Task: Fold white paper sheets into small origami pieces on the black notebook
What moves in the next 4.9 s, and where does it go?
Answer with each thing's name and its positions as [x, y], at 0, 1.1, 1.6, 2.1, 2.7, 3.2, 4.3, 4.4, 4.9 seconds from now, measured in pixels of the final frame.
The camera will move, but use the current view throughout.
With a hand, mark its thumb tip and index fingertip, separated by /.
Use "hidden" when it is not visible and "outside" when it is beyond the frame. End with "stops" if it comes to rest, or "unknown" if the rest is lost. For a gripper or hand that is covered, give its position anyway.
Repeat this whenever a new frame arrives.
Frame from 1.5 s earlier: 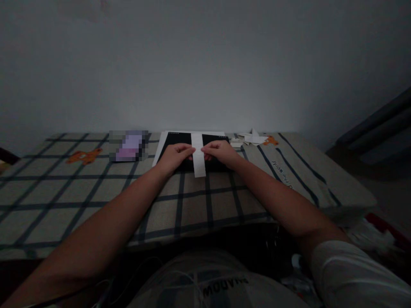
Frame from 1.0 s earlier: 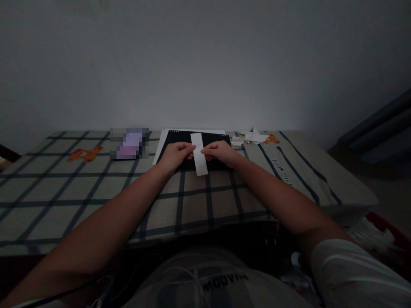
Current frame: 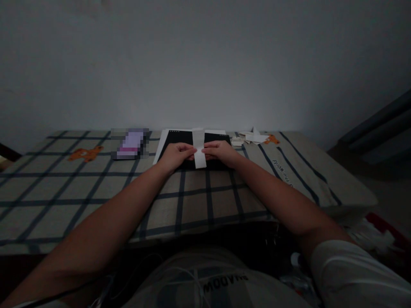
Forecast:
white folded paper sheet: [199, 149] [199, 141] [200, 143] [201, 144] [200, 154] [200, 159] [199, 168] [201, 169] [198, 161]

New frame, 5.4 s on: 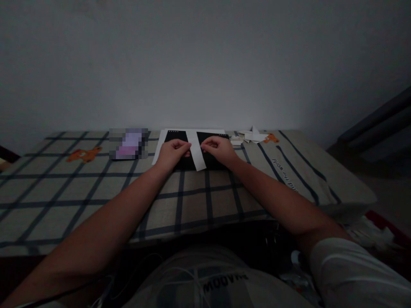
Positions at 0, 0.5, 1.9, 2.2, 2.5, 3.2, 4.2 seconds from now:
white folded paper sheet: [196, 151] [197, 153] [199, 145] [198, 139] [196, 140] [200, 142] [199, 144]
left hand: [194, 144]/[189, 147] [199, 148]/[194, 149] [192, 144]/[192, 141] [191, 143]/[189, 140] [189, 142]/[188, 138] [191, 144]/[192, 136] [196, 148]/[197, 147]
right hand: [200, 147]/[201, 145] [195, 154]/[199, 153] [206, 145]/[203, 141] [206, 141]/[205, 139] [207, 143]/[204, 144] [207, 143]/[203, 144] [203, 140]/[206, 141]

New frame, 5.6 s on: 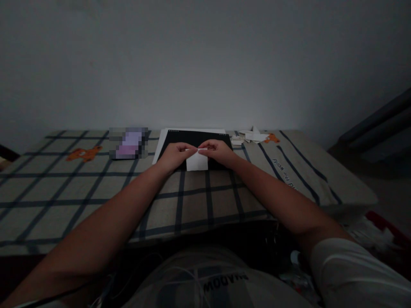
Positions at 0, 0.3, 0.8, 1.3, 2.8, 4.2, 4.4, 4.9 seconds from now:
white folded paper sheet: [197, 161] [199, 160] [199, 155] [196, 146] [192, 151] [195, 157] [196, 157] [198, 158]
left hand: [198, 150]/[197, 151] [198, 150]/[197, 151] [196, 147]/[195, 148] [191, 141]/[188, 144] [189, 143]/[189, 144] [195, 157]/[197, 149] [195, 157]/[195, 151] [196, 158]/[197, 154]
right hand: [198, 152]/[199, 150] [199, 150]/[202, 153] [201, 147]/[206, 149] [201, 148]/[205, 147] [201, 157]/[197, 149] [202, 160]/[200, 157] [201, 158]/[203, 160] [204, 156]/[197, 152]

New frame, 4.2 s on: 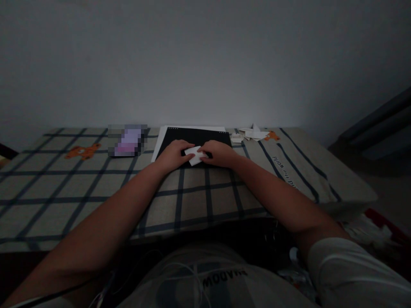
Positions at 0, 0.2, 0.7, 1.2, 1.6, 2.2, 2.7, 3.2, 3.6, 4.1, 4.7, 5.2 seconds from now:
left hand: [194, 155]/[196, 147] [194, 154]/[195, 148] [195, 156]/[196, 152] [197, 158]/[199, 153] [198, 160]/[196, 153] [198, 161]/[199, 154] [199, 163]/[202, 148] [199, 164]/[202, 146] [196, 154]/[198, 150] stops
right hand: [201, 158]/[199, 155] [200, 156]/[203, 158] [203, 154]/[196, 150] [206, 155]/[200, 153] [205, 154]/[203, 155] [206, 152]/[204, 152] [205, 154]/[203, 154] [206, 153]/[203, 153] [204, 151]/[203, 152] stops

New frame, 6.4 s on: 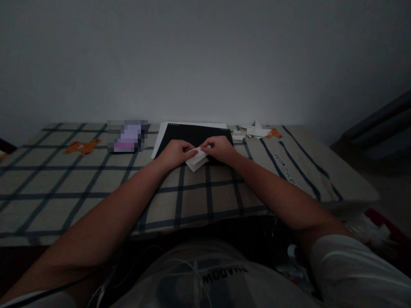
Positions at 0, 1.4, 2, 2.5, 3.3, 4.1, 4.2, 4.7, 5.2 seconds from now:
white folded paper sheet: [196, 158] [198, 155] [196, 154] [196, 156] [199, 156] [201, 156] [201, 153] [203, 147] [208, 148]
left hand: [198, 152]/[195, 154] [195, 149]/[195, 150] [195, 148]/[196, 147] [194, 149]/[194, 150] [196, 148]/[196, 150] [198, 151]/[194, 155] [197, 149]/[194, 153] [192, 143]/[193, 147] [200, 157]/[207, 153]
right hand: [202, 149]/[200, 150] [203, 149]/[204, 149] [203, 148]/[204, 149] [201, 150]/[202, 151] [207, 151]/[199, 149] [205, 149]/[198, 143] [204, 147]/[199, 141] [208, 144]/[203, 131] [210, 146]/[207, 131]

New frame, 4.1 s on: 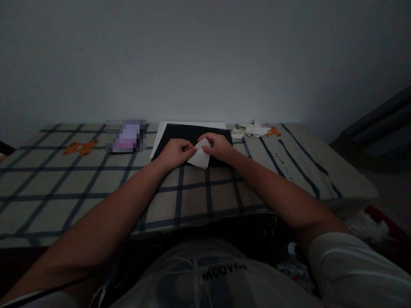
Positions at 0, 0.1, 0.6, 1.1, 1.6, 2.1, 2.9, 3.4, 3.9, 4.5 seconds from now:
white folded paper sheet: [200, 155] [201, 152] [202, 146] [207, 147] [201, 141] [204, 141] [203, 141] [203, 141] [202, 141] [199, 139]
left hand: [197, 150]/[193, 154] [196, 148]/[193, 152] [191, 143]/[192, 146] [199, 157]/[206, 152] [198, 156]/[200, 149] [200, 160]/[202, 149] [200, 161]/[200, 148] [200, 163]/[202, 152] [202, 163]/[203, 152] [202, 162]/[200, 149]
right hand: [205, 148]/[197, 142] [204, 146]/[198, 141] [207, 143]/[202, 130] [209, 146]/[206, 130] [209, 139]/[207, 135] [210, 142]/[207, 137] [211, 141]/[208, 137] [212, 141]/[208, 138] [212, 140]/[209, 142] [210, 145]/[208, 147]

